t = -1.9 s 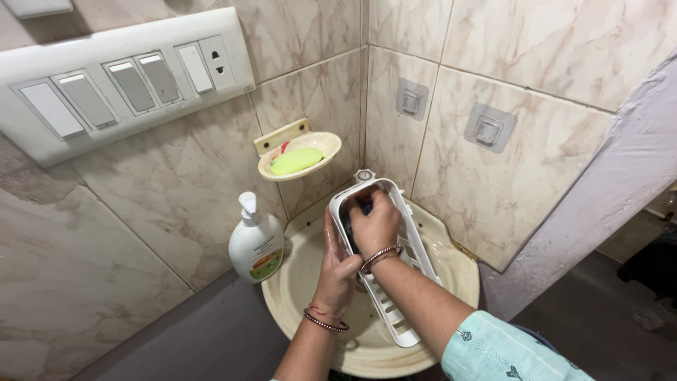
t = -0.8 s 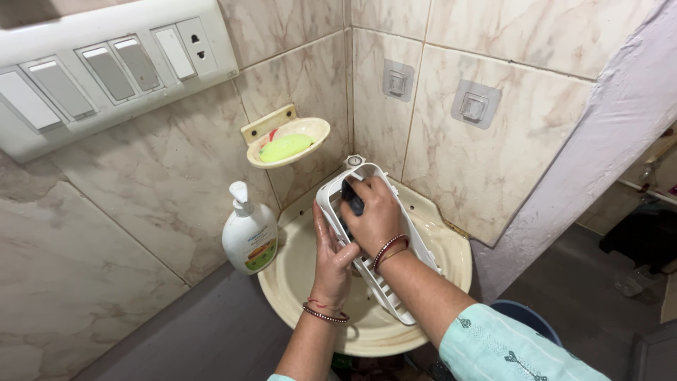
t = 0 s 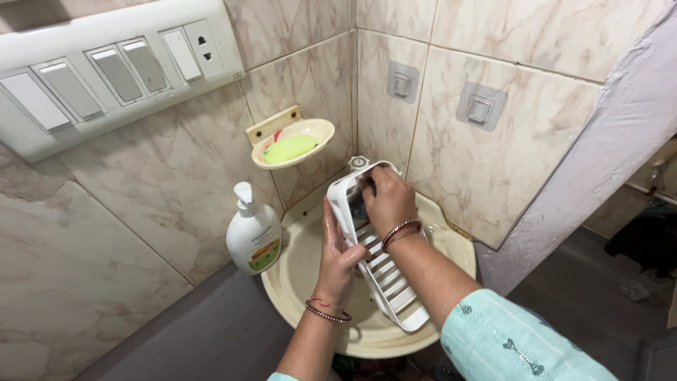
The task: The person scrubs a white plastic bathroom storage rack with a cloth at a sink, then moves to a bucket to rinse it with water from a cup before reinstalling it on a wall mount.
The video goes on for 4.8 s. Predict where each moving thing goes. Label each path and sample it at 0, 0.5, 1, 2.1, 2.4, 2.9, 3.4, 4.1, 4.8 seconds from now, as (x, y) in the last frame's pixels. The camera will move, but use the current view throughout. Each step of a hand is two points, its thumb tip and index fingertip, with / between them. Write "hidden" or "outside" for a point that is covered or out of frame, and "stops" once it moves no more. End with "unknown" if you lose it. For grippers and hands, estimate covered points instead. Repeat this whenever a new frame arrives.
white slotted plastic rack: (383, 246) (384, 245) (382, 246) (386, 245) (375, 245) (370, 241) (354, 253) (333, 274) (352, 258)
dark scrubbing cloth: (360, 201) (353, 221) (383, 242) (401, 252) (406, 254) (433, 230) (369, 278) (363, 191) (430, 261)
left hand: (362, 250)/(329, 194) (357, 251)/(327, 195) (352, 246)/(342, 187) (366, 245)/(354, 204) (357, 242)/(343, 203) (345, 232)/(350, 208) (342, 230)/(380, 225) (332, 266)/(355, 261) (335, 251)/(326, 241)
right hand: (365, 183)/(368, 177) (347, 207)/(345, 198) (384, 240)/(370, 221) (387, 274)/(381, 268) (410, 248)/(391, 241) (446, 214)/(445, 200) (385, 313)/(356, 283) (363, 199)/(360, 187) (442, 251)/(428, 243)

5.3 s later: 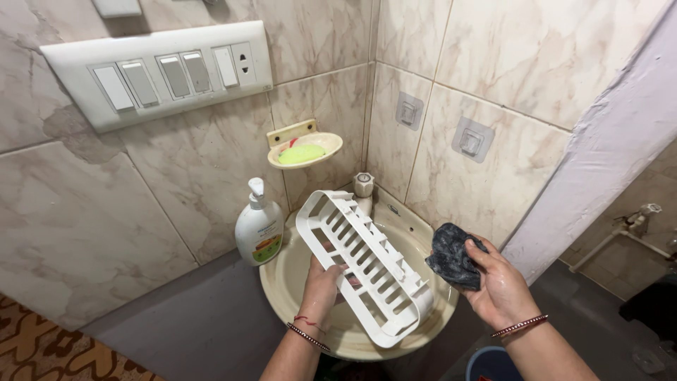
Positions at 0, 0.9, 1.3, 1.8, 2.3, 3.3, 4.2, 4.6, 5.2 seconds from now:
white slotted plastic rack: (363, 267) (640, 376) outside (556, 343) (498, 290) (505, 292) (533, 274) (523, 277) (519, 285)
dark scrubbing cloth: (456, 256) outside outside outside stops
orange plastic mug: outside outside outside outside outside (549, 320) (566, 307) outside outside
left hand: (343, 268)/(334, 244) outside/(562, 309) outside/(605, 364) (539, 322)/(522, 331) (488, 289)/(482, 295) (502, 305)/(484, 293) (525, 289)/(508, 272) (519, 293)/(500, 272) (511, 302)/(496, 280)
right hand: (471, 242)/(455, 235) outside/(629, 373) outside outside outside (562, 341)/(563, 336) (571, 288)/(566, 306) (522, 379)/outside outside

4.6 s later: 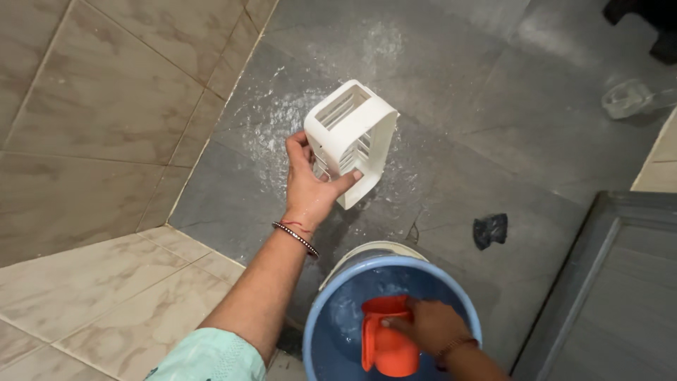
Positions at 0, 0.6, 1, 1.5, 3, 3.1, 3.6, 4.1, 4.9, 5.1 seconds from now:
white slotted plastic rack: (351, 141) (352, 160) (354, 171) (355, 165) (306, 207) (306, 207) (306, 207) (306, 207) (306, 207) (300, 199)
orange plastic mug: (389, 336) (396, 314) (426, 262) (394, 272) (388, 323) (404, 323) (403, 196) (400, 144) (384, 316) (384, 277)
left hand: (358, 174)/(314, 135) (352, 192)/(315, 154) (353, 212)/(355, 164) (363, 219)/(379, 196) (367, 303)/(358, 274) (377, 328)/(360, 279) (428, 225)/(373, 156) (405, 161)/(353, 113) (316, 238)/(317, 223) (307, 230)/(307, 232)
right hand: (385, 321)/(401, 309) (420, 340)/(421, 322) (461, 302)/(474, 275) (411, 259)/(428, 238) (414, 340)/(404, 315) (436, 346)/(426, 319) (465, 180)/(444, 164) (427, 139)/(421, 136) (401, 328)/(415, 284) (378, 309)/(387, 254)

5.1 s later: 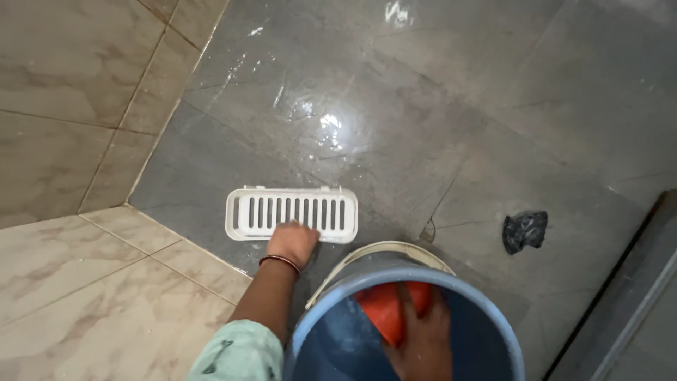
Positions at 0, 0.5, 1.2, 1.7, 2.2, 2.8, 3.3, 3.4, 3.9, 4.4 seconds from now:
white slotted plastic rack: (292, 215) (277, 210) hidden outside hidden hidden hidden hidden hidden hidden
orange plastic mug: (394, 307) (403, 336) (513, 177) (479, 184) outside hidden hidden hidden hidden hidden
left hand: (308, 240)/(308, 242) (286, 177)/(295, 184) (305, 178)/(329, 208) (316, 200)/(324, 192) (125, 269)/(163, 293) (237, 249)/(267, 260) outside/(541, 356) unknown
right hand: (384, 341)/(399, 279) (412, 353)/(422, 311) unknown

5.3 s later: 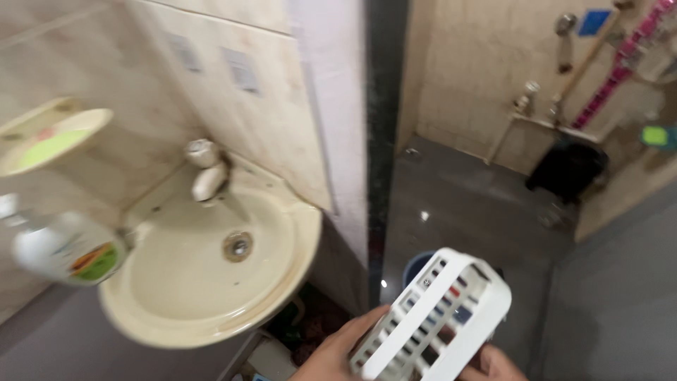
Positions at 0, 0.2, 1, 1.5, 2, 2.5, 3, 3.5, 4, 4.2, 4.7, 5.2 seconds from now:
white slotted plastic rack: (436, 323) (439, 291) (387, 264) (385, 266) (418, 285) (337, 295) (201, 313) (150, 303) (132, 309) (108, 321) (77, 340) (74, 352)
orange plastic mug: (455, 291) (455, 291) (426, 268) (414, 278) (494, 290) (452, 339) (1, 138) (92, 91) (50, 281) (85, 159) (25, 375) (77, 222)
left hand: (380, 371)/(381, 308) (419, 328)/(403, 276) (393, 288)/(368, 266) (387, 288)/(364, 269) (412, 301)/(402, 274) unknown
right hand: (448, 349)/(437, 321) (486, 355)/(481, 337) (421, 311)/(413, 287) (419, 311)/(418, 303) (483, 329)/(483, 317) (487, 343)/(480, 323) outside outside (40, 211)/(116, 219) (29, 104)/(107, 122) (81, 306)/(148, 291) (38, 161)/(114, 191)

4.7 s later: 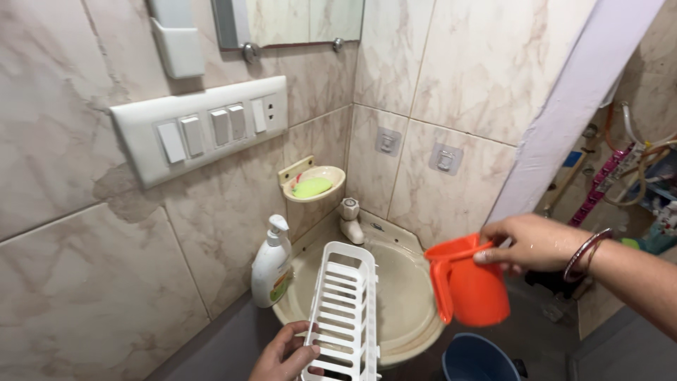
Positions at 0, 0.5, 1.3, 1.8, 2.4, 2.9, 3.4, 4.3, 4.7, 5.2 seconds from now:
white slotted plastic rack: (344, 314) (330, 327) (380, 357) (476, 340) (472, 192) (439, 172) (424, 175) (424, 179) stops
orange plastic mug: (470, 280) (393, 228) (560, 327) (482, 373) (482, 373) (482, 373) (482, 373) hidden hidden hidden
left hand: (314, 345)/(316, 328) (302, 354)/(305, 342) outside/(353, 380) (473, 358)/(451, 352) (488, 207)/(443, 205) (428, 178)/(385, 179) (410, 186)/(384, 175) (413, 198)/(402, 212) (400, 155)/(388, 130) (388, 165)/(385, 133)
right hand: (473, 257)/(487, 259) (408, 191)/(411, 215) (580, 316)/(578, 307) (592, 335)/(577, 316) (505, 245)/(520, 207) (487, 213)/(498, 179) (477, 215)/(484, 180) (478, 220)/(478, 184) (476, 216)/(481, 167) (481, 213)/(480, 184)

